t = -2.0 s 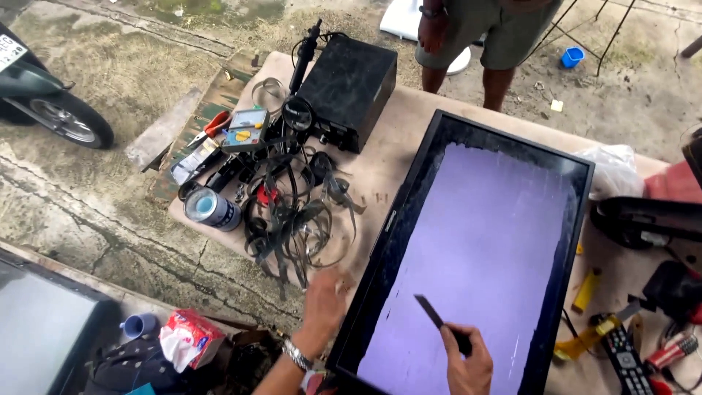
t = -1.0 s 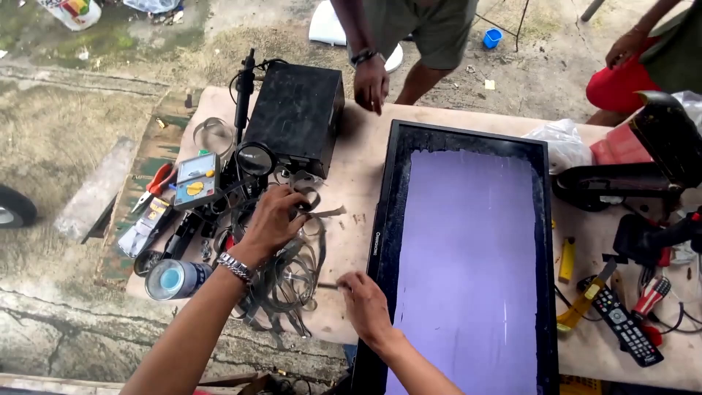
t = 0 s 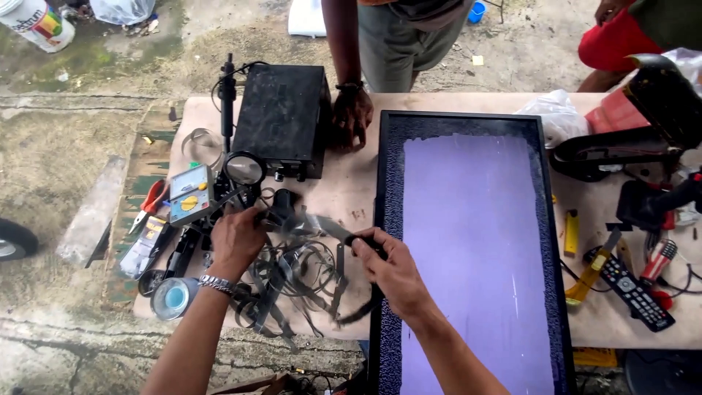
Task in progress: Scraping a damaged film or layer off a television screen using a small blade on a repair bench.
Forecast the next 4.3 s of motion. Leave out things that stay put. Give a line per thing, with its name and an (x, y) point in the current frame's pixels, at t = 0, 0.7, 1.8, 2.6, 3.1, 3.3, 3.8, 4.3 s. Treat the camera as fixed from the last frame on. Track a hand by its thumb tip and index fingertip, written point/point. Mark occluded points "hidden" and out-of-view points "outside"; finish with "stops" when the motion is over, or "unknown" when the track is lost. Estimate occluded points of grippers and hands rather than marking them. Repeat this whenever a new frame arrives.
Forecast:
long grey strip of polarizer film: (326, 227) (408, 250) (470, 185) (450, 188) (450, 189) (450, 190) (480, 185) (498, 187)
left hand: (263, 225)/(262, 221) (232, 226)/(229, 217) (429, 139)/(435, 134) (446, 144)/(455, 139) (448, 143)/(455, 137) (453, 142)/(457, 131) (480, 135)/(485, 125) (494, 144)/(503, 130)
right hand: (357, 245)/(349, 247) (427, 273)/(417, 265) (472, 193)/(469, 199) (443, 199)/(442, 210) (442, 199)/(443, 211) (444, 199)/(443, 210) (474, 195)/(473, 203) (490, 194)/(489, 203)

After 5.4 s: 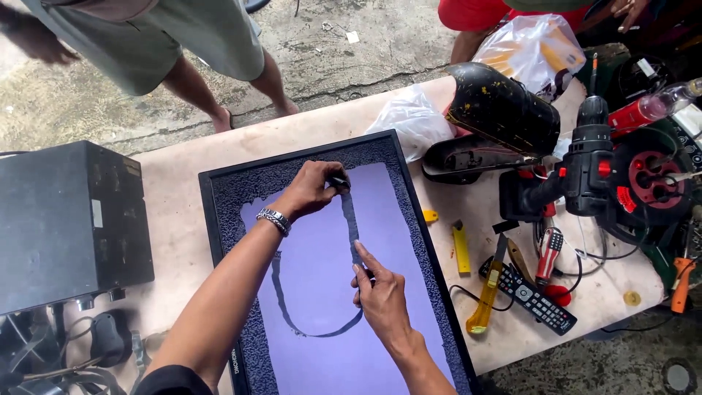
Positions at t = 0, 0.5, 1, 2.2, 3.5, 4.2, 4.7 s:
long grey strip of polarizer film: (356, 255) (355, 235) (329, 245) (327, 248) (328, 225) (322, 243) (313, 250)
left hand: (334, 190)/(348, 188) (340, 190)/(346, 212) (314, 197)/(329, 204) (313, 199)/(321, 211) (276, 224)/(290, 226) (280, 200)/(293, 204) (301, 188)/(313, 187)
right hand: (355, 268)/(355, 241) (360, 265)/(357, 240) (333, 272)/(324, 247) (333, 278)/(322, 248) (352, 236)/(334, 226) (334, 265)/(322, 243) (311, 272)/(312, 244)

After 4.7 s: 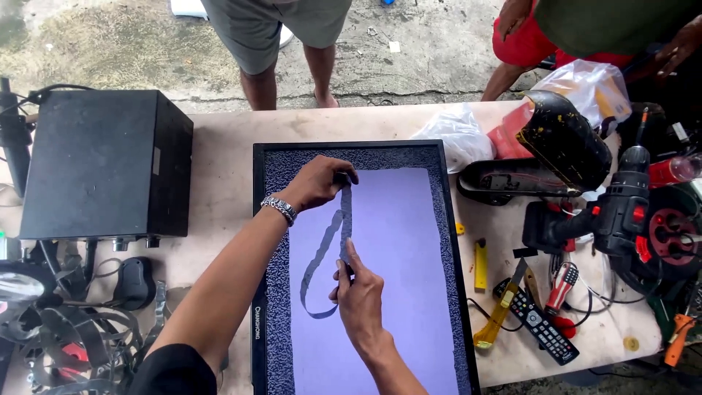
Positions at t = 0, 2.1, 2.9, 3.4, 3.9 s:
long grey strip of polarizer film: (346, 244) (335, 306) (374, 243) (373, 241) (397, 251)
left hand: (344, 183)/(356, 184) (322, 258)/(327, 248) (378, 176)/(366, 170) (379, 174)/(368, 169) (385, 150)/(376, 151)
right hand: (340, 265)/(345, 238) (329, 331)/(349, 273) (373, 274)/(377, 246) (371, 273)/(376, 245) (404, 267)/(409, 245)

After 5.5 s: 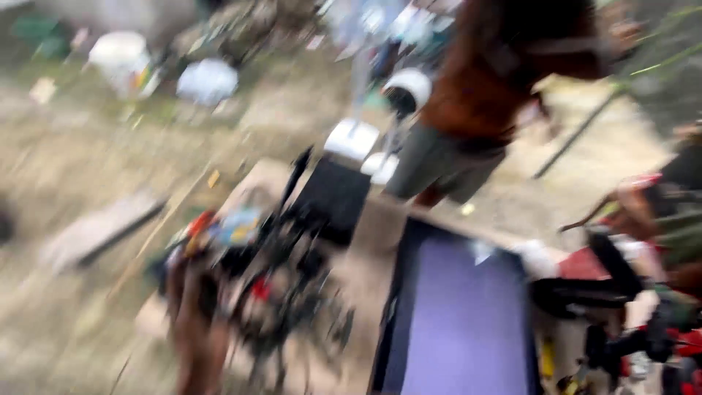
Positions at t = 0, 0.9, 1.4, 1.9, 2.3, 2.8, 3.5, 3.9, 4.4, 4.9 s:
small snap-off cutter blade: hidden (331, 331) (331, 331) (331, 331) (331, 331) (331, 331) (331, 331) (331, 331) (331, 331) (318, 325)
tangle of peeled film strips: (298, 307) (298, 307) (298, 307) (298, 307) (298, 307) (298, 307) (269, 307) (262, 300) stops
left hand: (220, 271)/(217, 249) (305, 283)/(285, 269) unknown

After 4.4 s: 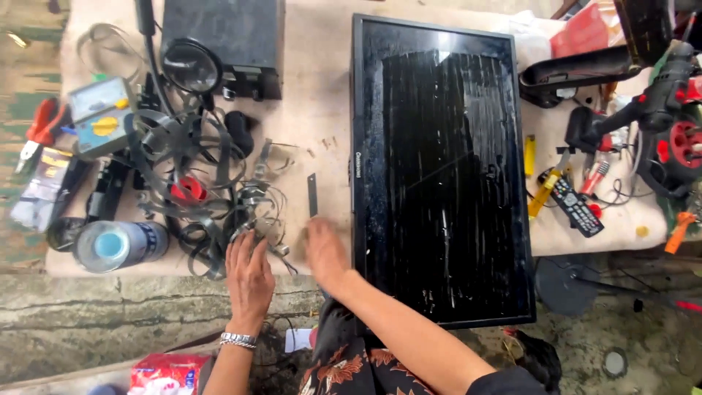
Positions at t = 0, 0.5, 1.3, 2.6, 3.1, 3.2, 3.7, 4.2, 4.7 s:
small snap-off cutter blade: (313, 194) (296, 192) (476, 114) (481, 152) (490, 199) (491, 211) (543, 213) (508, 124) (484, 122)
left hand: (262, 255)/(266, 239) (258, 254)/(261, 239) (465, 106)/(468, 102) (459, 154)/(455, 153) (505, 210)/(502, 213) (485, 217)/(486, 221) (506, 188)/(511, 174) (496, 123)/(494, 118) (470, 118)/(471, 119)
right hand: (306, 243)/(314, 218) (306, 206)/(309, 202) (487, 119)/(483, 113) (504, 153)/(500, 157) (501, 216)/(494, 213) (505, 225)/(499, 220) (552, 229)/(551, 221) (518, 127)/(518, 124) (493, 123)/(495, 121)

